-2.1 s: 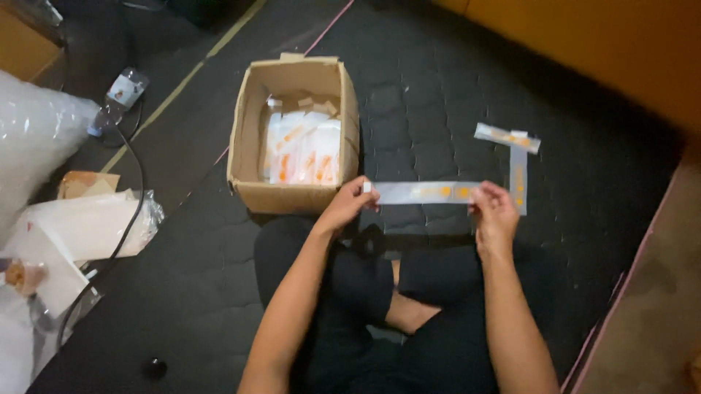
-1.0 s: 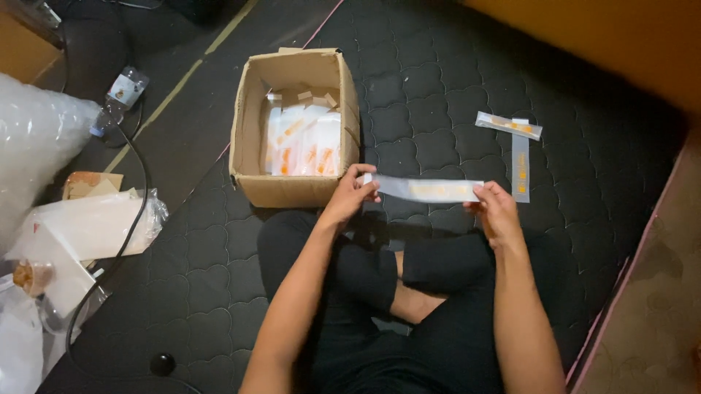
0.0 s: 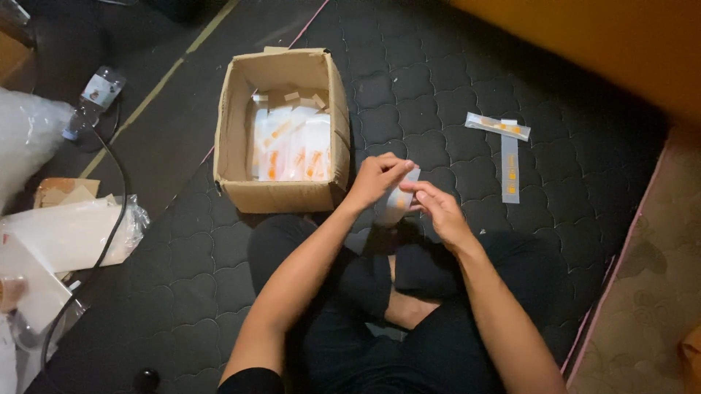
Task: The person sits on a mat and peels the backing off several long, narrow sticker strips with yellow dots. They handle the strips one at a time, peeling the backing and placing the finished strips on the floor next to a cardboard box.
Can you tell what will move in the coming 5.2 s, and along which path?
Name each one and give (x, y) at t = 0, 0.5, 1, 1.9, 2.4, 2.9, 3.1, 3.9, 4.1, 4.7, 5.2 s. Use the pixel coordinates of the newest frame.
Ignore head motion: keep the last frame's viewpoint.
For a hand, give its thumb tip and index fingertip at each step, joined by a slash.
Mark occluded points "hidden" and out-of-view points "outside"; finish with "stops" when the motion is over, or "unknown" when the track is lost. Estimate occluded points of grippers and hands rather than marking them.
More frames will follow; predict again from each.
clear plastic strip with yellow print: (398, 199) (397, 195) (400, 205) (399, 206) (399, 206) (422, 195) (419, 187) (416, 180) (413, 181) (410, 188) (410, 189)
left hand: (412, 165)/(413, 172) (405, 149)/(406, 154) (399, 148)/(395, 155) (397, 146)/(394, 153) (399, 148)/(397, 154) (402, 162)/(388, 147) (401, 185)/(397, 183) (366, 179)/(366, 182) (365, 179)/(364, 181) (359, 187)/(362, 188) (359, 187)/(361, 187)
right hand: (419, 192)/(401, 185) (396, 228)/(384, 226) (408, 259)/(398, 259) (406, 258)/(395, 259) (404, 259)/(394, 260) (413, 219)/(396, 202) (409, 206)/(399, 183) (457, 195)/(456, 173) (459, 194)/(467, 174) (458, 194)/(462, 184) (457, 195)/(463, 184)

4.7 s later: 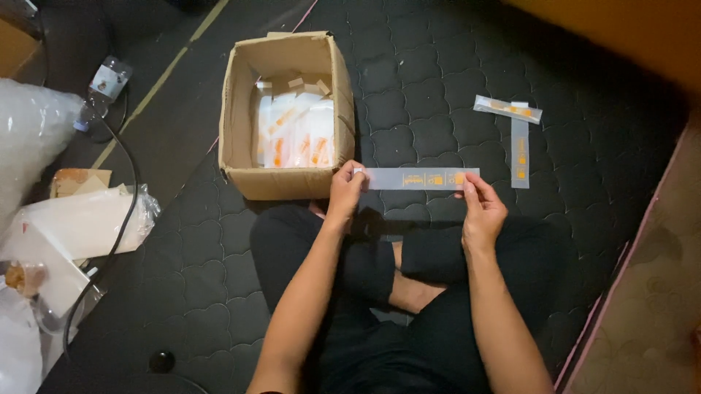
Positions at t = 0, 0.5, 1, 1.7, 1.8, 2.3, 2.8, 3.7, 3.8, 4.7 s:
clear plastic strip with yellow print: (417, 178) (417, 179) (419, 179) (415, 170) (410, 172) (421, 169) (402, 185) (400, 187) (401, 187) (426, 192)
left hand: (365, 177)/(368, 179) (365, 177)/(367, 178) (366, 179)/(367, 175) (389, 131)/(386, 136) (401, 129)/(399, 130) (424, 140)/(427, 139) (401, 138)/(401, 135) (399, 140)/(398, 135) (398, 140)/(398, 135) (409, 209)/(414, 203)
right hand: (467, 184)/(471, 174) (466, 185)/(472, 173) (468, 184)/(474, 172) (431, 212)/(454, 179) (423, 218)/(444, 183) (428, 166)/(411, 162) (394, 248)/(388, 236) (395, 247)/(389, 239) (396, 247)/(390, 239) (425, 165)/(425, 154)

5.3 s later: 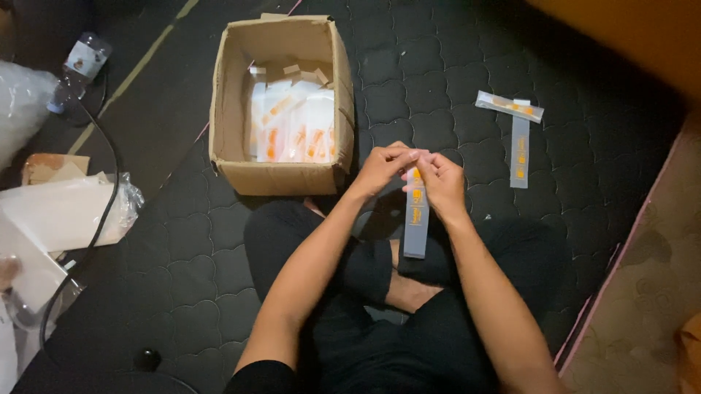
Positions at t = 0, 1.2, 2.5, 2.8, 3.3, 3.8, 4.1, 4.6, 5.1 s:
clear plastic strip with yellow print: (417, 206) (401, 204) (400, 205) (410, 193) (443, 179) (430, 175) (443, 170) stops
left hand: (418, 155)/(422, 155) (408, 145)/(408, 152) (409, 148)/(410, 152) (400, 144)/(401, 141) (391, 173)/(388, 170) (386, 173)/(384, 170) (383, 169)/(382, 168) stops
right hand: (411, 158)/(407, 167) (386, 248)/(383, 247) (391, 248)/(387, 245) (412, 239)/(409, 240) (499, 188)/(468, 185) (421, 169)/(405, 159) (482, 165)/(470, 157) (484, 167)/(473, 162) (480, 168)/(470, 164)

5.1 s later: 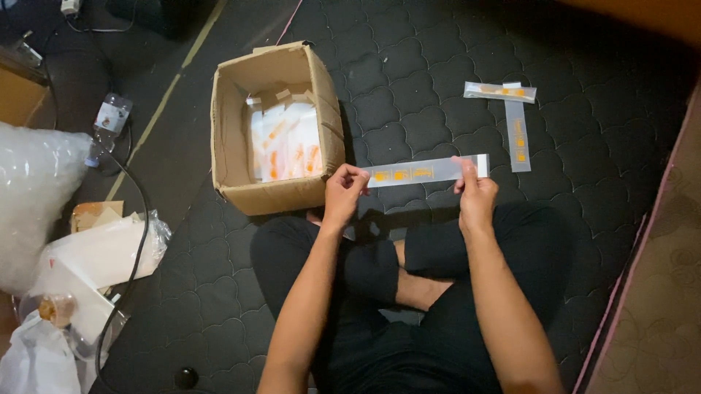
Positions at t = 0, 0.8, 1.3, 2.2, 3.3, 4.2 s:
clear plastic strip with yellow print: (425, 171) (423, 203) (399, 200) (393, 198) (392, 200) (413, 171)
left hand: (368, 176)/(367, 176) (376, 198)/(387, 188) (401, 176)/(416, 178) (397, 149)/(406, 160) (397, 150)/(406, 161) (369, 175)/(369, 170)
right hand: (467, 163)/(457, 161) (439, 161)/(430, 161) (405, 187)/(393, 190) (397, 246)/(385, 244) (396, 247)/(386, 245) (463, 188)/(458, 192)

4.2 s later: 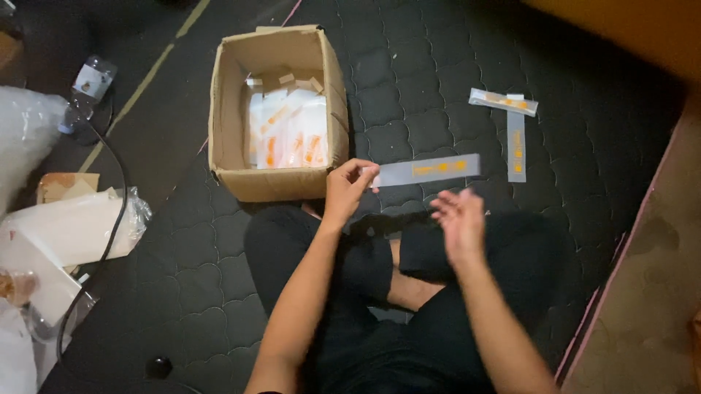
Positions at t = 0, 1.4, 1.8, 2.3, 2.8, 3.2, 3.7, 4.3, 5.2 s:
clear plastic strip with yellow print: (422, 171) (419, 171) (420, 172) (419, 173) (419, 176) (418, 195) (405, 193) (402, 199) (400, 202)
left hand: (377, 170)/(377, 165) (369, 166)/(371, 165) (368, 166)/(370, 167) (369, 167)/(371, 167) (369, 177)/(371, 177) (389, 185)/(400, 171) (407, 157)/(405, 159) (399, 144)/(399, 146) (395, 145)/(396, 146)
right hand: (469, 191)/(463, 195) (481, 179)/(467, 164) (484, 179)/(469, 165) (482, 179)/(468, 165) (476, 175)/(466, 161) (447, 167)/(412, 193) (429, 176)/(395, 191) (423, 242)/(390, 253) (397, 260)/(392, 258)

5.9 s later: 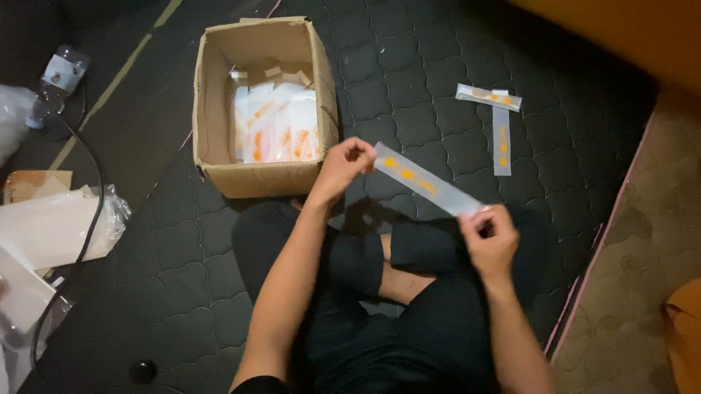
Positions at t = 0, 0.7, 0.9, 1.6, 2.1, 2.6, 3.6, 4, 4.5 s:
clear plastic strip with yellow print: (429, 186) (395, 189) (399, 184) (405, 192) (401, 195) (403, 196) (423, 174) (502, 123) (487, 133)
left hand: (374, 154)/(375, 152) (389, 201)/(385, 200) (391, 209)/(388, 204) (409, 253)/(401, 235) (406, 257)/(397, 242) (405, 258)/(397, 245) (428, 233)/(427, 228) (453, 183)/(448, 154) (461, 111)/(466, 101)
right hand: (463, 215)/(473, 228) (380, 193)/(378, 201) (391, 183)/(387, 189) (398, 141)/(394, 149) (397, 143)/(392, 157) (402, 141)/(396, 159) (417, 145)/(413, 140) (508, 109)/(515, 102) (497, 123)/(511, 114)

